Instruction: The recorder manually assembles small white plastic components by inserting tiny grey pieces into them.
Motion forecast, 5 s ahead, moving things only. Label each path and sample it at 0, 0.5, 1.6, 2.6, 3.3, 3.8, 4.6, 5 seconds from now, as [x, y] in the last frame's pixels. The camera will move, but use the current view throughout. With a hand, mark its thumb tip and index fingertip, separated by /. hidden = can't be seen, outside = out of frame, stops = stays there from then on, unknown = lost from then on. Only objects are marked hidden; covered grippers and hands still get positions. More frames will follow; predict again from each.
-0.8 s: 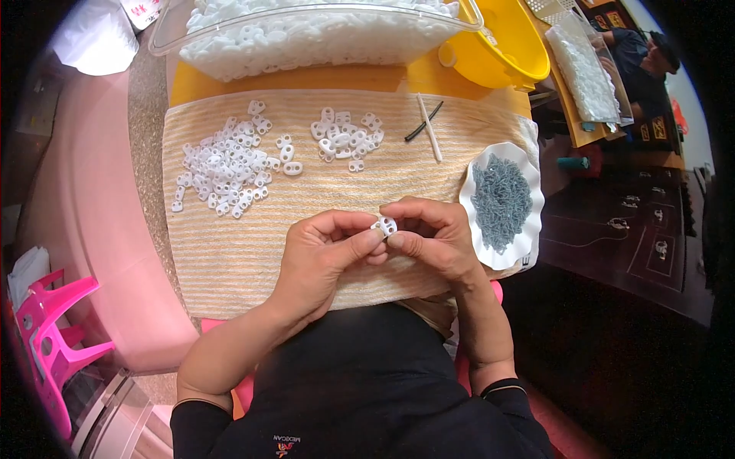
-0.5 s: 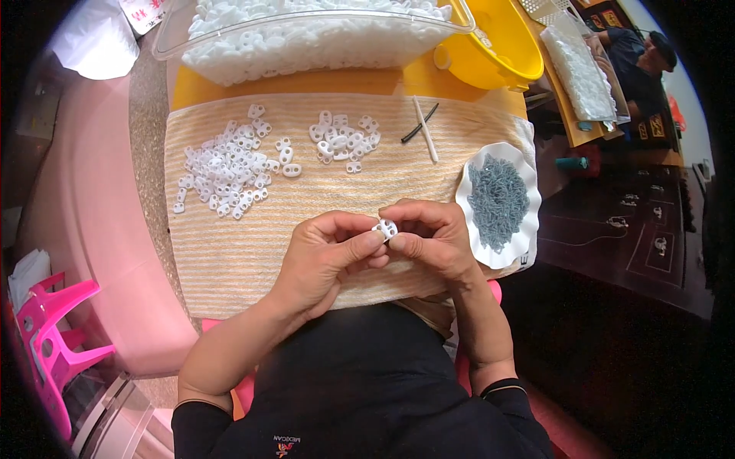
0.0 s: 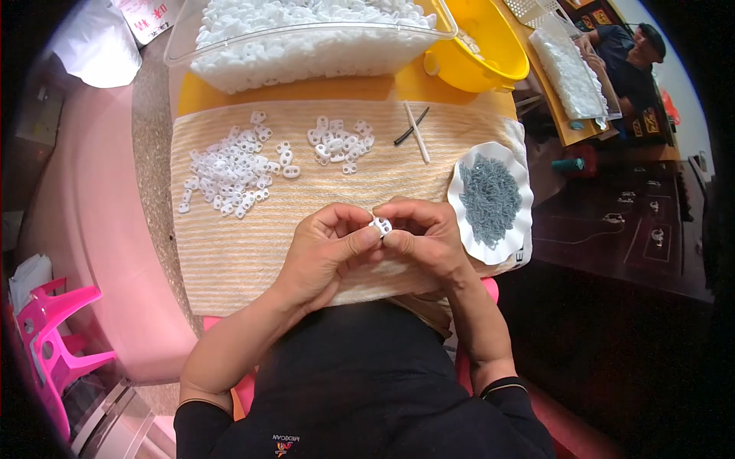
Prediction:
white plastic two-hole component: [380, 226] [380, 231] [414, 207] hidden hidden hidden hidden hidden
left hand: [371, 229]/[370, 221] [373, 233]/[364, 231] [378, 235]/[379, 235] [375, 228]/[375, 229] [377, 227]/[377, 228] [374, 224]/[375, 225] [362, 214]/[367, 210] [369, 224]/[372, 215]
right hand: [384, 241]/[375, 215] [387, 248]/[374, 219] [411, 212]/[414, 201] [503, 59]/[502, 54] [366, 158]/[364, 144] [366, 158]/[366, 150] [376, 216]/[369, 203] [385, 221]/[376, 216]

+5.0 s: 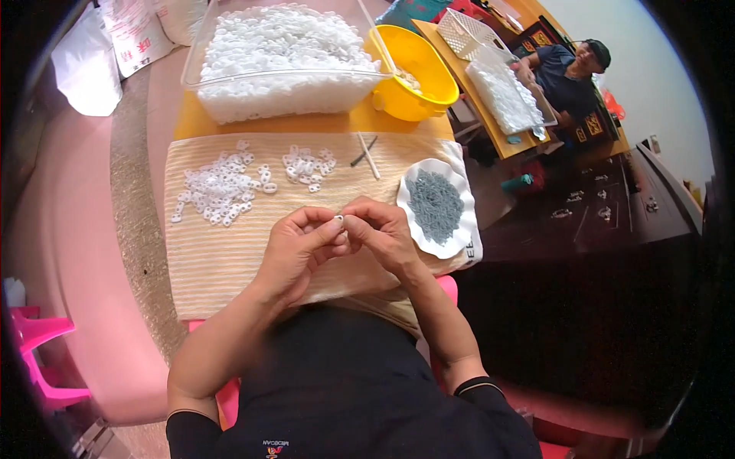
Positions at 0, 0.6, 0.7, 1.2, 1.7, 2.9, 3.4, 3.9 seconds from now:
small white plastic shell piece: [340, 220] [354, 235] [352, 235] [354, 236] [355, 238] [355, 242] [355, 240] hidden
left hand: [335, 221]/[337, 217] [348, 234]/[350, 227] [346, 232]/[350, 225] [348, 235]/[350, 229] [349, 237]/[351, 230] [351, 239]/[352, 234] [351, 239]/[352, 234] [358, 244]/[362, 240]
right hand: [348, 221]/[340, 220] [387, 227]/[386, 221] [400, 218]/[401, 210] [417, 208]/[417, 203] [420, 209]/[423, 208] [431, 204]/[432, 201] [432, 203]/[434, 205] [398, 229]/[396, 228]

